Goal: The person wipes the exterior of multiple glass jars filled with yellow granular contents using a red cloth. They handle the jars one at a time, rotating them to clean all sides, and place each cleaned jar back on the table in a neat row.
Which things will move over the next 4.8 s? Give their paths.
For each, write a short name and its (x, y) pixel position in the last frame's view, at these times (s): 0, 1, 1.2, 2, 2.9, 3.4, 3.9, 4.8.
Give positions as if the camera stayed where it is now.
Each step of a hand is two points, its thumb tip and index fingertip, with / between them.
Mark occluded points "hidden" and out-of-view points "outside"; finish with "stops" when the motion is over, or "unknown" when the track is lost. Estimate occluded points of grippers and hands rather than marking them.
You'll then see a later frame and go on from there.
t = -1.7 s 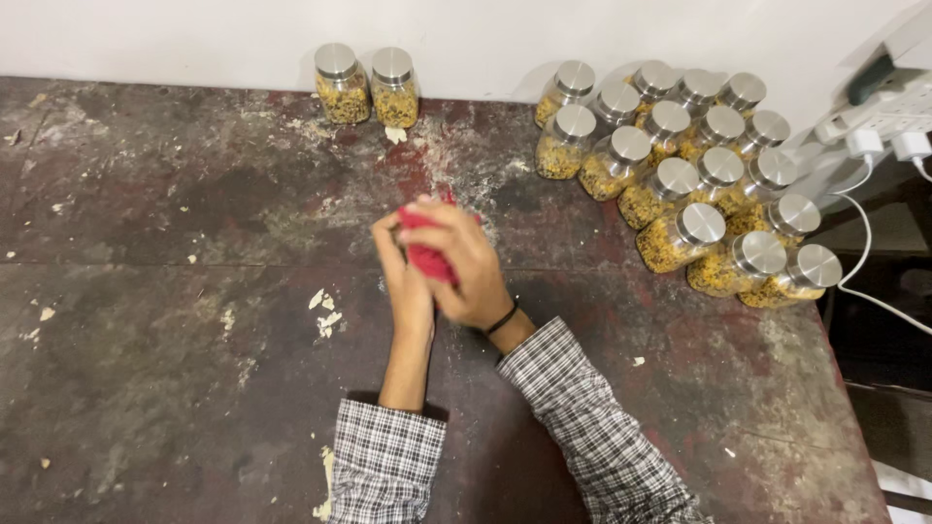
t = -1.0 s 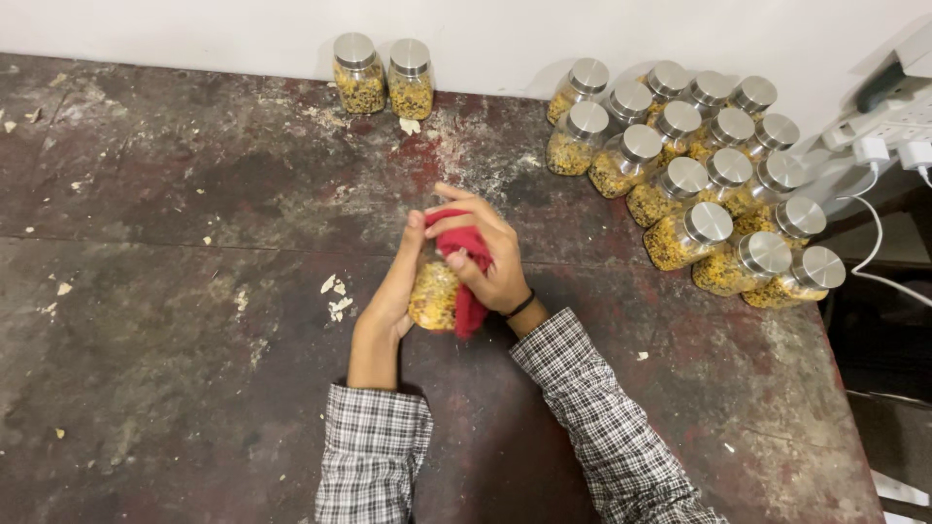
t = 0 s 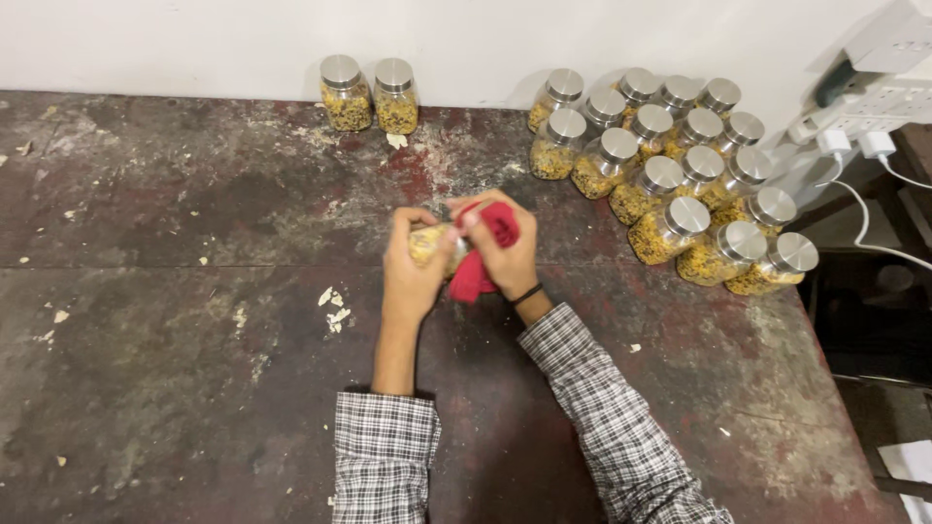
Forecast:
red cloth: (482, 247) (500, 225) (492, 230) (490, 242) (433, 258) (482, 212) (409, 227) (412, 219)
glass jar of yellow grains with steel lid: (437, 245) (458, 249) (455, 242) (451, 251) (439, 218) (446, 238) (399, 207) (383, 206)
left hand: (453, 232)/(431, 222) (487, 261)/(453, 223) (483, 247)/(448, 213) (454, 237)/(443, 223) (436, 234)/(434, 219) (417, 226)/(441, 214) (414, 224)/(396, 206) (383, 219)/(370, 198)
right hand: (466, 214)/(463, 220) (491, 196)/(481, 203) (485, 196)/(470, 201) (489, 203)/(464, 205) (423, 270)/(408, 254) (482, 201)/(473, 172) (411, 259)/(389, 240) (413, 251)/(390, 225)

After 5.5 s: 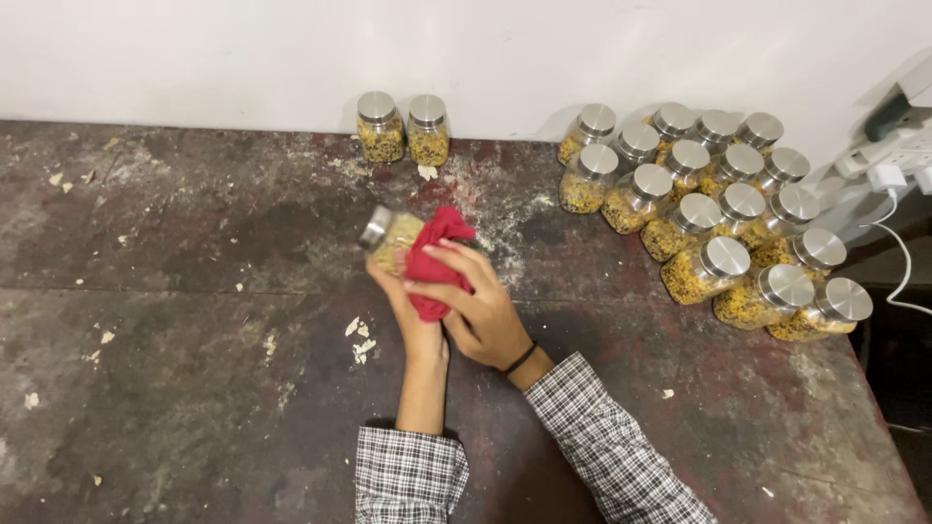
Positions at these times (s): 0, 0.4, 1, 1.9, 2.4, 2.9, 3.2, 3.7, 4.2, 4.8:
red cloth: (435, 262) (496, 263) (461, 292) (482, 260) (464, 268) (459, 306) (471, 274) (465, 258) (508, 240) (472, 233)
glass jar of yellow grains with steel lid: (396, 240) (463, 268) (441, 252) (457, 264) (441, 243) (412, 240) (427, 239) (415, 249) (482, 273) (425, 243)
left hand: (399, 259)/(381, 241) (439, 262)/(457, 243) (450, 265)/(428, 239) (442, 254)/(458, 238) (439, 252)/(442, 236) (390, 260)/(389, 232) (439, 249)/(394, 234) (420, 247)/(385, 231) (485, 268)/(468, 242) (440, 247)/(401, 237)
right hand: (447, 303)/(413, 284) (504, 255)/(485, 226) (454, 300)/(448, 276) (485, 276)/(472, 236) (471, 280)/(450, 246) (466, 270)/(460, 238) (474, 271)/(486, 231) (477, 273)/(474, 220) (532, 233)/(501, 223) (476, 255)/(481, 224)

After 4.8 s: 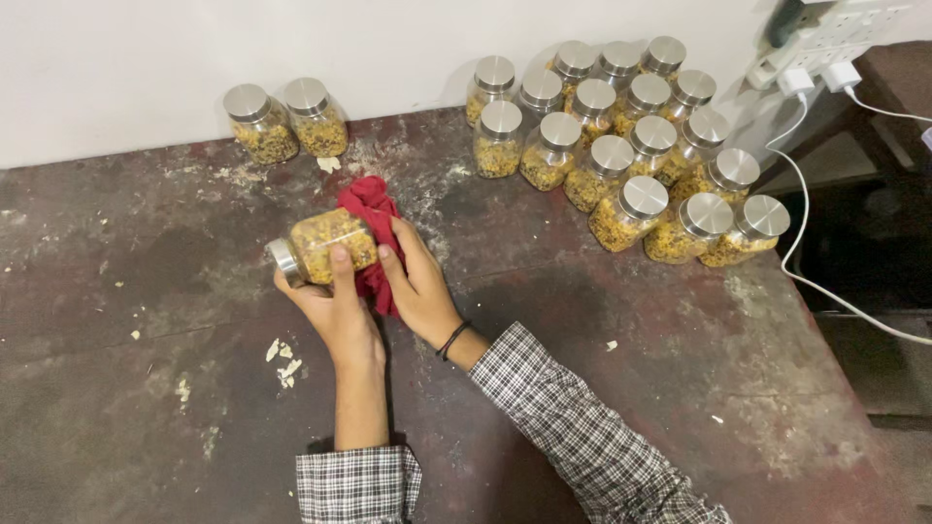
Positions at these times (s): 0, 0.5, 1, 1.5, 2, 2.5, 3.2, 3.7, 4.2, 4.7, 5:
red cloth: (374, 226) (379, 250) (390, 293) (411, 285) (335, 299) (388, 261) (396, 259) (329, 313) (413, 240) (359, 276) (436, 229)
glass jar of yellow grains with steel lid: (323, 247) (359, 276) (309, 257) (361, 294) (295, 282) (375, 305) (395, 313) (270, 297) (384, 258) (327, 250) (393, 277)
left hand: (338, 250)/(296, 246) (378, 268)/(359, 241) (310, 257)/(285, 241) (381, 290)/(367, 258) (304, 263)/(284, 255) (386, 282)/(372, 255) (413, 290)/(401, 261) (204, 319)/(225, 283) (392, 269)/(342, 238) (324, 250)/(308, 247) (409, 291)/(385, 250)
right hand: (384, 249)/(382, 214) (389, 267)/(370, 239) (389, 242)/(374, 239) (397, 241)/(394, 226) (335, 311)/(327, 255) (394, 248)/(371, 220) (407, 242)/(377, 221) (326, 320)/(304, 270) (416, 226)/(410, 192) (376, 290)/(352, 272) (432, 240)/(463, 186)

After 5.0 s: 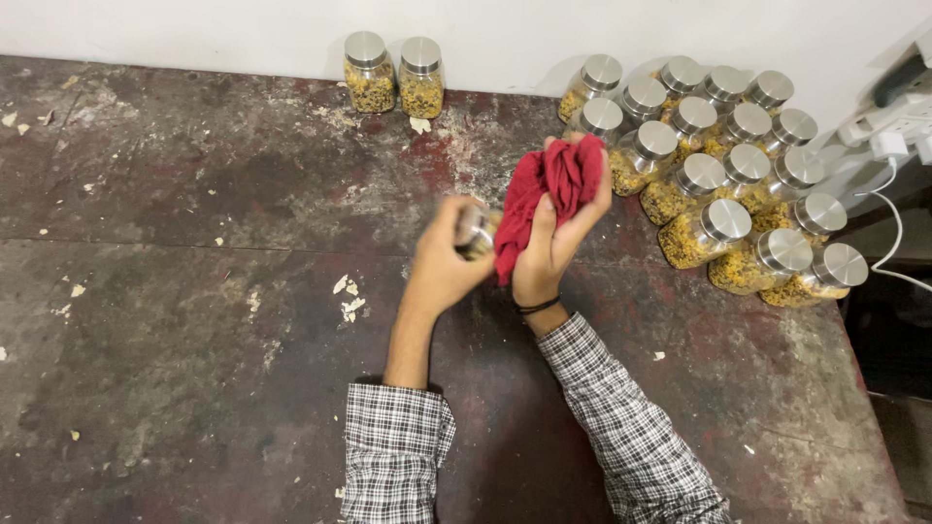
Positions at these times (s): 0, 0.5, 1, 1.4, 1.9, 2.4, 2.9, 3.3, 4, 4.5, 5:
red cloth: (546, 192) (479, 200) (451, 207) (491, 193) (491, 184) (454, 204) (485, 219) (443, 210) (489, 202) (497, 222) (499, 206)
glass jar of yellow grains with steel lid: (479, 233) (457, 225) (433, 217) (470, 231) (442, 201) (402, 192) (470, 252) (427, 229) (465, 233) (489, 277) (485, 259)
left hand: (491, 249)/(478, 205) (487, 223)/(446, 191) (446, 213)/(418, 181) (462, 215)/(444, 184) (453, 204)/(415, 177) (397, 192)/(360, 181) (477, 225)/(460, 213) (424, 212)/(411, 191) (484, 239)/(467, 191) (500, 263)/(506, 255) (507, 247)/(460, 185)
right hand: (539, 201)/(585, 156) (482, 215)/(476, 176) (468, 237)/(450, 201) (508, 198)/(486, 174) (491, 199)/(491, 171) (460, 215)/(460, 176) (491, 200)/(476, 180) (455, 233)/(437, 203) (495, 215)/(488, 186) (504, 209)/(489, 208) (501, 192)/(495, 176)

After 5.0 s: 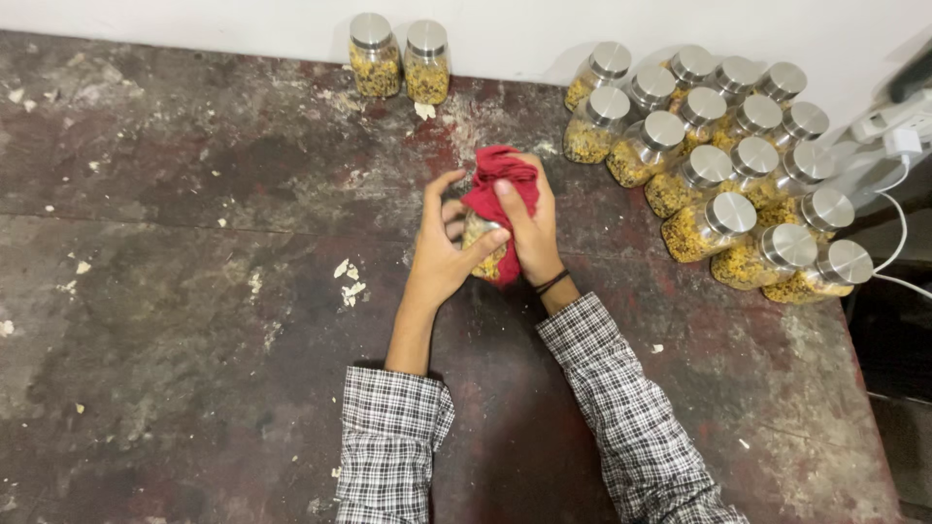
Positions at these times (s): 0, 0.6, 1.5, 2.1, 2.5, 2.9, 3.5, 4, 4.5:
red cloth: (501, 192) (456, 242) (464, 233) (485, 272) (447, 225) (506, 225) (467, 208) (452, 205) (498, 205)
glass jar of yellow grains with steel lid: (485, 245) (499, 77) (476, 49) (467, 57) stops
glass jar of yellow grains with steel lid: (596, 125) (596, 125) (596, 125) (596, 125) (595, 112) (449, 203) (438, 199) (409, 193) (467, 227)
left hand: (507, 233)/(462, 170) (520, 102)/(473, 32) (481, 66)/(474, 13) (610, 122)/(598, 51) (617, 129)/(583, 61) (443, 202)/(420, 170) (412, 193)/(420, 174) (393, 194)/(395, 181) (481, 232)/(463, 178)
right hand: (503, 178)/(498, 162) (442, 226)/(457, 227) (450, 213)/(464, 219) (454, 226)/(465, 210) (439, 224)/(452, 227) (508, 195)/(508, 190) (471, 226)/(473, 199) (453, 229)/(451, 195) (504, 188)/(492, 169)

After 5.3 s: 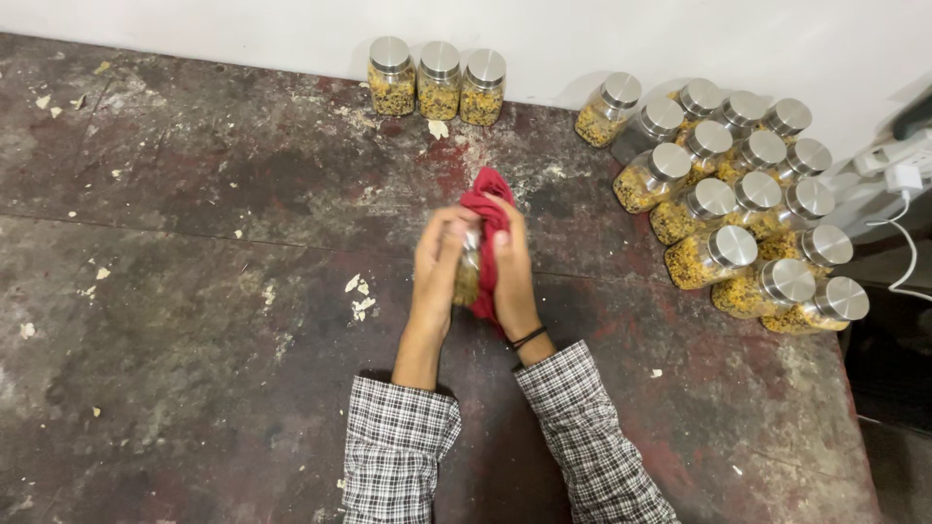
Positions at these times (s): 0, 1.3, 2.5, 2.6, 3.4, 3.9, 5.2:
red cloth: (489, 226) (491, 230) (480, 210) (468, 213) (392, 217) (438, 208) (398, 256)
glass jar of yellow grains with steel lid: (466, 265) (465, 256) (467, 265) (459, 264) (449, 230) (462, 243) (466, 227)
left hand: (460, 225)/(474, 220) (473, 234)/(465, 219) (441, 241)/(461, 180) (438, 225)/(450, 192) (388, 209)/(371, 203) (434, 208)/(425, 194) (340, 236)/(357, 218)
right hand: (502, 229)/(485, 201) (504, 230)/(495, 199) (505, 227)/(491, 197) (498, 227)/(490, 194) (442, 270)/(462, 215) (465, 267)/(466, 231) (457, 261)/(491, 209)

